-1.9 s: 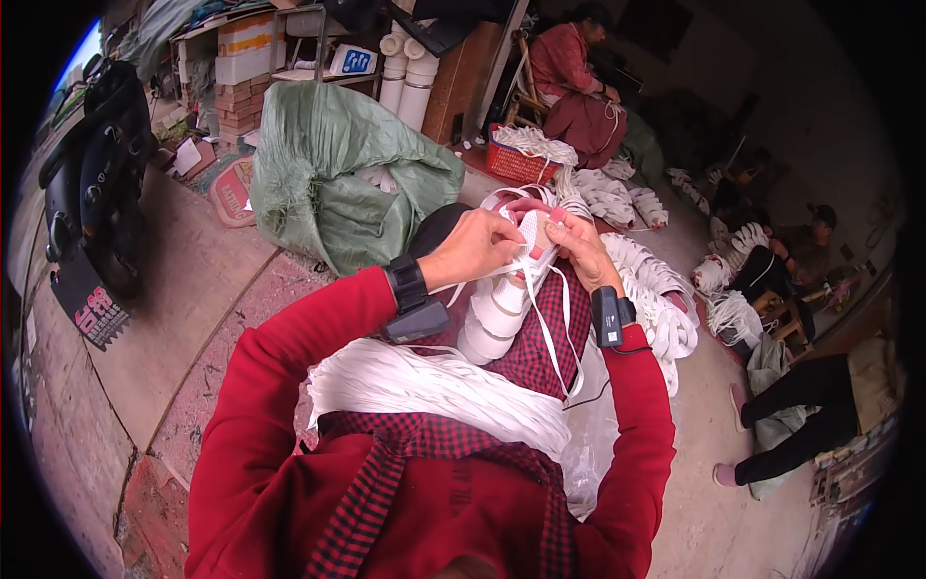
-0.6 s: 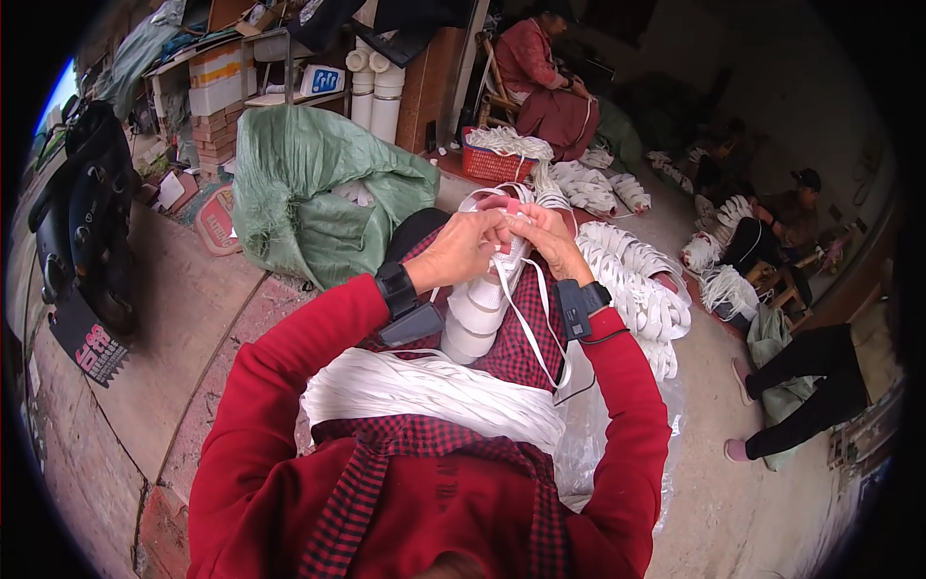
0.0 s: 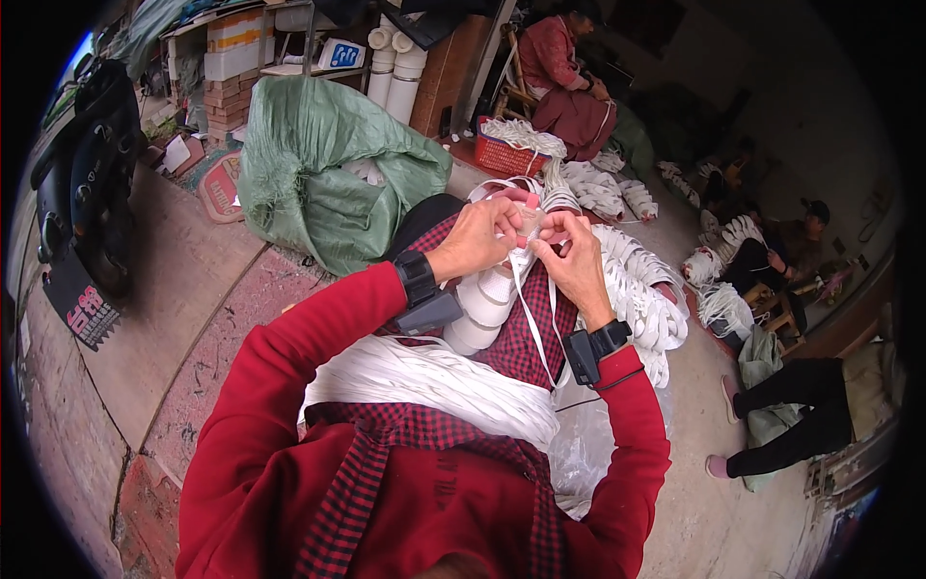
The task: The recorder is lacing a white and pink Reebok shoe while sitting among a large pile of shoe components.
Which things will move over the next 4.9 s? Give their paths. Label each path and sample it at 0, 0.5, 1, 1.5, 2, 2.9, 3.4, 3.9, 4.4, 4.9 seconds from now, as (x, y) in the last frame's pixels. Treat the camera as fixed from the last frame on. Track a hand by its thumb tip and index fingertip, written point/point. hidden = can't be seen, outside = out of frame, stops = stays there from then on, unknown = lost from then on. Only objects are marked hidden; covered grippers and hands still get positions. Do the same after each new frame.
left hand: (514, 237)/(513, 229) (511, 209)/(508, 204) (506, 218)/(502, 217) (525, 208)/(523, 203) (524, 248)/(524, 245) (456, 197)/(457, 195) (512, 206)/(515, 198) (532, 232)/(525, 232) (512, 208)/(515, 231) (516, 308)/(521, 301)
right hand: (535, 240)/(547, 221) (591, 250)/(598, 253) (595, 262)/(604, 255) (545, 260)/(546, 259) (543, 263)/(540, 266) (539, 260)/(540, 239) (545, 222)/(533, 226) (549, 249)/(543, 246) (536, 244)/(537, 244) (531, 243)/(531, 240)

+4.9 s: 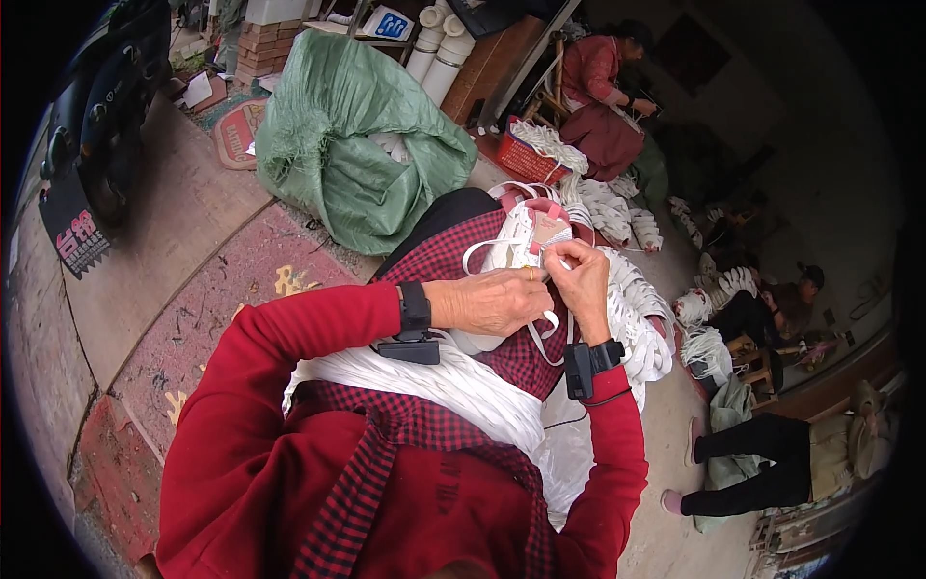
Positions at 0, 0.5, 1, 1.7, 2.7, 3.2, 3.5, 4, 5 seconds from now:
left hand: (526, 316)/(532, 310) (516, 231)/(519, 230) (530, 244)/(530, 229) (535, 250)/(525, 243) (537, 251)/(527, 245) (536, 250)/(524, 245) (535, 248)/(523, 244) (537, 249)/(522, 244) (499, 217)/(490, 216)
right hand: (550, 255)/(550, 252) (543, 253)/(542, 253) (546, 253)/(545, 258) (550, 249)/(550, 252) (547, 249)/(558, 250) (552, 242)/(558, 243) (550, 242)/(552, 244) (551, 246)/(557, 241) (569, 220)/(550, 232)

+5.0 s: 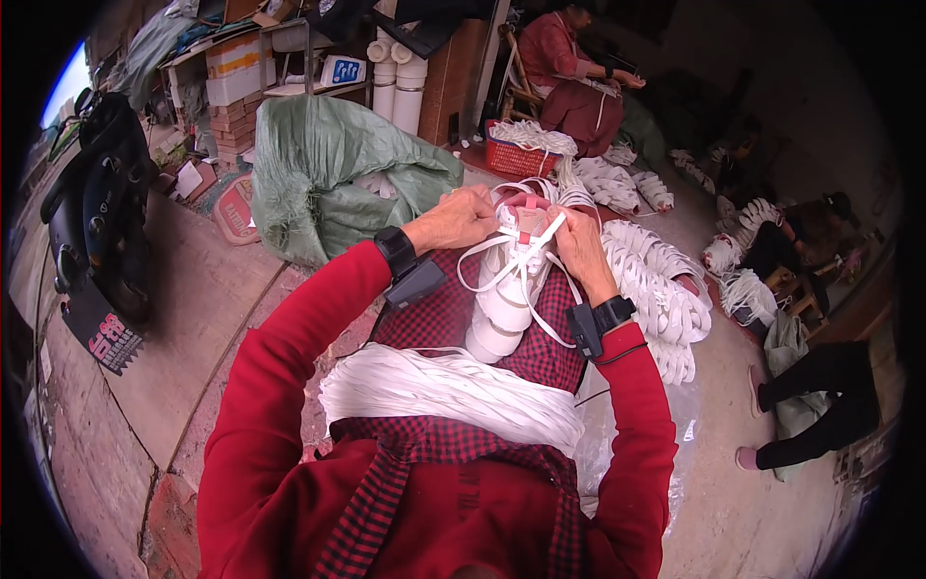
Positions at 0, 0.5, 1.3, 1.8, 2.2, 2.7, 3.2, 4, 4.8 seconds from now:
flat white shoelace: (522, 249) (519, 244) (521, 247) (523, 249) (522, 248) (521, 247) (537, 247) (541, 245) (529, 252)
left hand: (486, 223)/(479, 224) (331, 189)/(324, 189) (472, 227)/(482, 215) (487, 223)/(478, 223) (458, 215)/(458, 208) (471, 258)/(454, 269) (501, 260)/(502, 239) (516, 222)/(517, 213) (506, 234)/(491, 227)
right hand: (553, 205)/(541, 222) (593, 207)/(570, 221) (554, 262)/(554, 255) (550, 228)/(553, 229) (549, 234)/(551, 239) (548, 236)/(554, 234) (686, 249)/(687, 258) (562, 222)/(560, 230) (562, 229)/(570, 230)

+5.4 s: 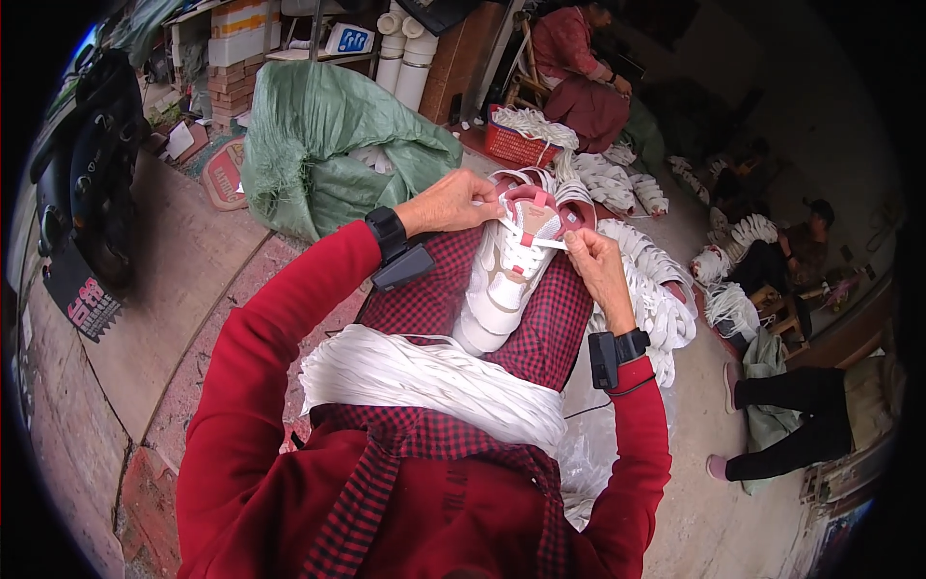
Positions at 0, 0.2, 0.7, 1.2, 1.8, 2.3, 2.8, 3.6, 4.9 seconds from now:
flat white shoelace: (524, 245) (526, 245) (524, 244) (527, 245) (527, 244) (525, 252) (549, 247) (548, 262) (528, 254)
left hand: (500, 216)/(488, 215) (512, 203)/(509, 198) (492, 233)/(490, 228) outside (354, 519)/(425, 468) (514, 243)/(516, 218) (525, 245)/(534, 228) (527, 272)/(526, 264) (502, 203)/(523, 196)
right hand: (566, 234)/(567, 255) (566, 216)/(565, 237) (573, 224)/(576, 246) (586, 241)/(587, 240) (577, 242)/(562, 248) (546, 243)/(546, 256) (598, 245)/(585, 264) (558, 271)/(564, 286) (549, 249)/(552, 237)

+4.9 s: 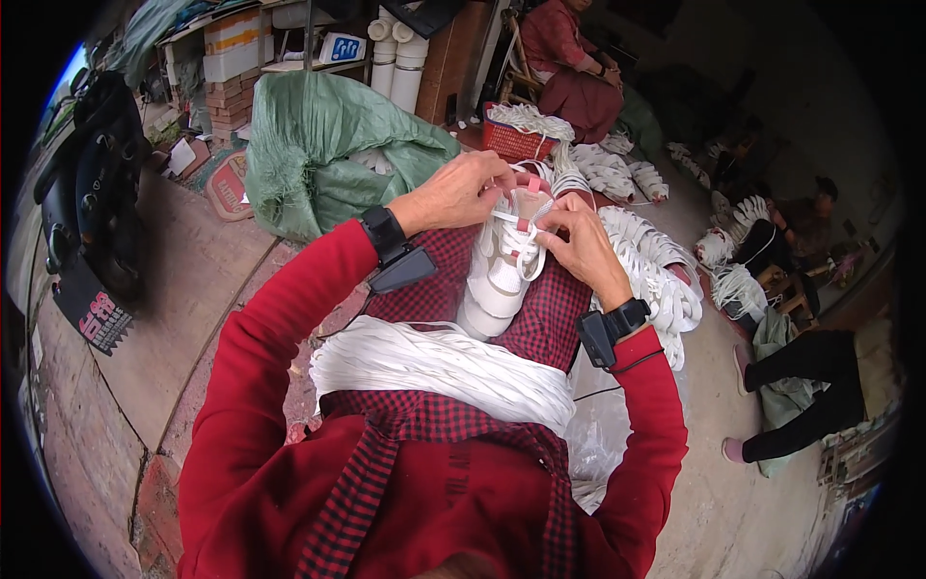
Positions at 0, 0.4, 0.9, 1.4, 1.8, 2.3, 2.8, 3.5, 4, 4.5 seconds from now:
left hand: (496, 192)/(515, 184) (515, 229)/(530, 209) (520, 230)/(531, 225) (499, 253)/(509, 247) (420, 205)/(428, 201) (427, 189)/(430, 180) (542, 203)/(525, 195) (530, 187)/(517, 191) (536, 202)/(525, 209) (540, 205)/(531, 196)
right hand: (544, 234)/(547, 223) (542, 229)/(545, 227) (539, 228)/(538, 227) (536, 228)/(534, 234) (546, 224)/(544, 228) (561, 226)/(561, 227) (556, 213)/(551, 213) (548, 204)/(549, 212) (559, 202)/(559, 213) (559, 204)/(561, 214)

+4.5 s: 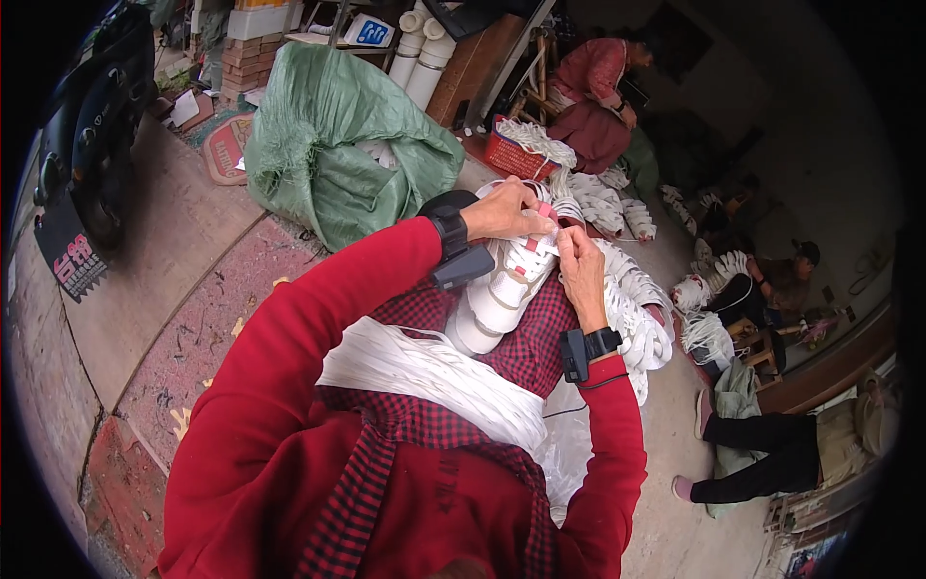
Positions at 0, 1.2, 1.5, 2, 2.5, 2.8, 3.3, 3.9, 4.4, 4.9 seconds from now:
left hand: (542, 229)/(534, 219) (301, 88)/(311, 79) (234, 78)/(252, 53) (485, 209)/(492, 202) (493, 220)/(495, 215) (499, 224)/(498, 221) (509, 229)/(509, 224) (499, 209)/(501, 210) (488, 208)/(498, 200) (525, 207)/(526, 204)
right hand: (562, 232)/(561, 241) (708, 350)/(708, 342) (747, 374)/(747, 368) (579, 274)/(578, 271) (546, 254)/(551, 250) (583, 243)/(573, 224) (523, 233)/(520, 212) (660, 274)/(662, 271) (606, 284)/(611, 268) (572, 237)/(557, 249)

